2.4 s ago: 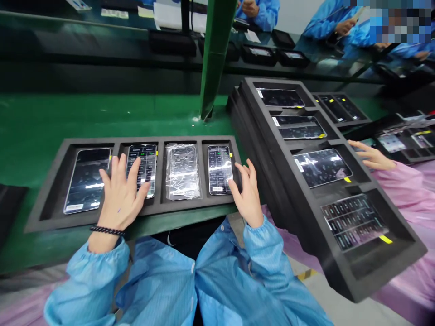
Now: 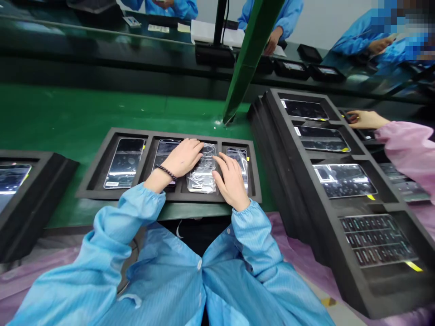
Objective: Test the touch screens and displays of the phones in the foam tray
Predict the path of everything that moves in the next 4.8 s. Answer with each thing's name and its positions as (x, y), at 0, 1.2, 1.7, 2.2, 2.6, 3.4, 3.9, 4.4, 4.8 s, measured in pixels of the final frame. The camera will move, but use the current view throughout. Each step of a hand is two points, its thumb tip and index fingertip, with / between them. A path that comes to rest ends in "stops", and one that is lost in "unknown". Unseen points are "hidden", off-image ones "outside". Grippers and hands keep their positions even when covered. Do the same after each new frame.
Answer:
silver-edged smartphone: (203, 168) (207, 192) (226, 186) (219, 194) (205, 198) (199, 206) (198, 215) (195, 210) (194, 204)
clear plastic bag: (203, 168) (206, 194) (192, 202) (178, 210) hidden hidden (246, 230) (246, 220) (233, 233)
left hand: (202, 155)/(205, 150) (186, 170)/(186, 147) unknown
right hand: (214, 170)/(212, 157) (222, 180)/(189, 189) (244, 179)/(214, 182) (233, 191)/(206, 193) (224, 188)/(197, 192) (204, 229)/(204, 220) (237, 243)/(223, 213) (244, 255)/(221, 217) (208, 312)/(190, 268)

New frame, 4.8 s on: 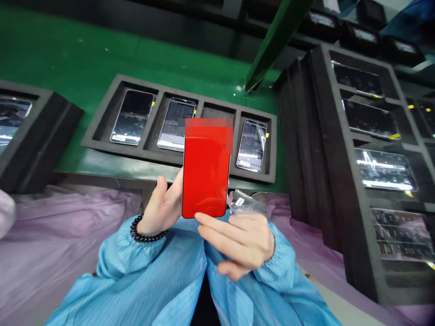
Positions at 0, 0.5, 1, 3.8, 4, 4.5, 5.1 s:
silver-edged smartphone: (206, 170) (207, 169) (208, 169) (211, 194) (211, 194) (214, 191) (194, 162)
clear plastic bag: (246, 205) (244, 207) (244, 207) (282, 179) (263, 182) (254, 191) (242, 202)
left hand: (161, 170)/(200, 160) (161, 174)/(200, 162) (159, 174)/(200, 162) (174, 191)/(236, 205) (178, 187)/(237, 206) (180, 180)/(245, 209) (161, 165)/(215, 170)
right hand: (215, 270)/(198, 228) (205, 278)/(196, 230) (205, 275)/(198, 229) (295, 192)/(267, 153) (278, 178)/(258, 148) (252, 171)/(227, 157) (218, 276)/(198, 232)

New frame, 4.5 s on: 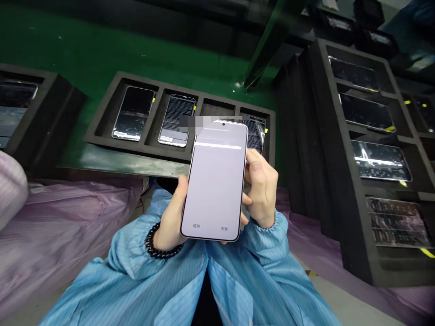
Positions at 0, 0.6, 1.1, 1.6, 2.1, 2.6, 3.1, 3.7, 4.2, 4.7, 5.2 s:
silver-edged smartphone: (215, 179) (196, 153) (197, 154) (199, 156) (200, 158) (199, 159) (198, 160) (197, 167) (199, 169) (201, 136) (217, 133)
clear plastic bag: (253, 180) (242, 190) (236, 192) (236, 192) (237, 192) (241, 197) (242, 194) (264, 179) (272, 176) (298, 184) (266, 186)
left hand: (182, 169)/(245, 196) (164, 155)/(216, 162) (162, 157)/(218, 170) (167, 157)/(220, 171) (166, 157)/(222, 172) (166, 157)/(221, 171) (165, 159)/(220, 171) (159, 170)/(197, 171) (173, 166)/(203, 159) (184, 117)/(208, 122) (236, 156)/(228, 115)
right hand: (252, 161)/(227, 149) (220, 257)/(200, 220) (208, 260)/(191, 222) (200, 256)/(191, 219) (202, 257)/(193, 222) (207, 268)/(198, 231) (203, 266)/(195, 226) (240, 229)/(220, 189) (249, 216)/(225, 186) (318, 217)/(276, 192) (299, 157)/(281, 175)

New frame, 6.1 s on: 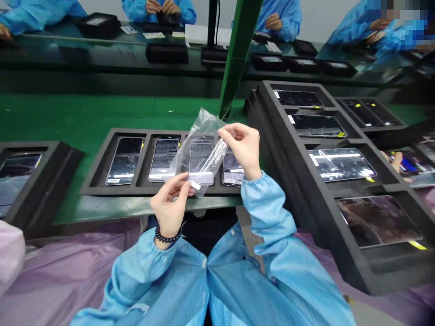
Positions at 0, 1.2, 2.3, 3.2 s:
left hand: (190, 183)/(187, 175) (190, 176)/(193, 182) (113, 164)/(117, 163) (128, 159)/(119, 155)
right hand: (216, 130)/(220, 137) (207, 128)/(213, 134) (206, 153)/(205, 150) (204, 167)/(202, 171)

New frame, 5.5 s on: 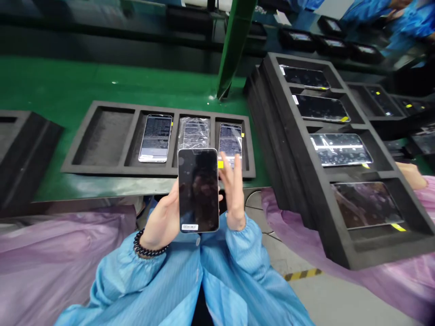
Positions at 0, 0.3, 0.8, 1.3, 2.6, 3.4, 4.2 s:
black foam tray: (170, 142) (170, 142) (170, 142) (170, 142) (179, 143) (46, 68) outside
smartphone with yellow tab: (198, 190) (196, 192) (199, 199) (199, 197) (107, 135) (107, 135) hidden
left hand: (179, 186)/(192, 167) (174, 189)/(189, 171) (177, 196)/(195, 180) (178, 189)/(199, 175) (58, 132)/(69, 128) (132, 150)/(131, 138) (207, 123)/(210, 110)
right hand: (214, 197)/(213, 163) (210, 226)/(194, 209) (219, 229)/(200, 206) (228, 206)/(220, 173) (249, 157)/(253, 146) (138, 97)/(145, 90) (161, 153)/(155, 154)

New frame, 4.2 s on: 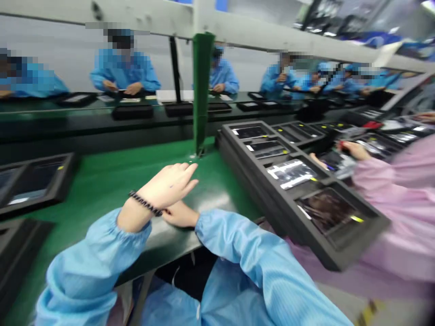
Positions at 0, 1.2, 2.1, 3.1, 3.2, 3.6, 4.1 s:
black foam tray: (289, 170) (255, 225) (154, 227) stops
left hand: (196, 181)/(195, 170) (197, 260)/(202, 245) (193, 211)/(190, 182) (177, 220)/(181, 202) (171, 233)/(178, 214) (165, 224)/(171, 209) (171, 229)/(175, 214)
right hand: (160, 213)/(155, 216) (376, 265)/(343, 208) (235, 209)/(227, 206) (233, 210)/(227, 205) (231, 212)/(227, 201) (226, 206)/(218, 200) (222, 210)/(216, 202)

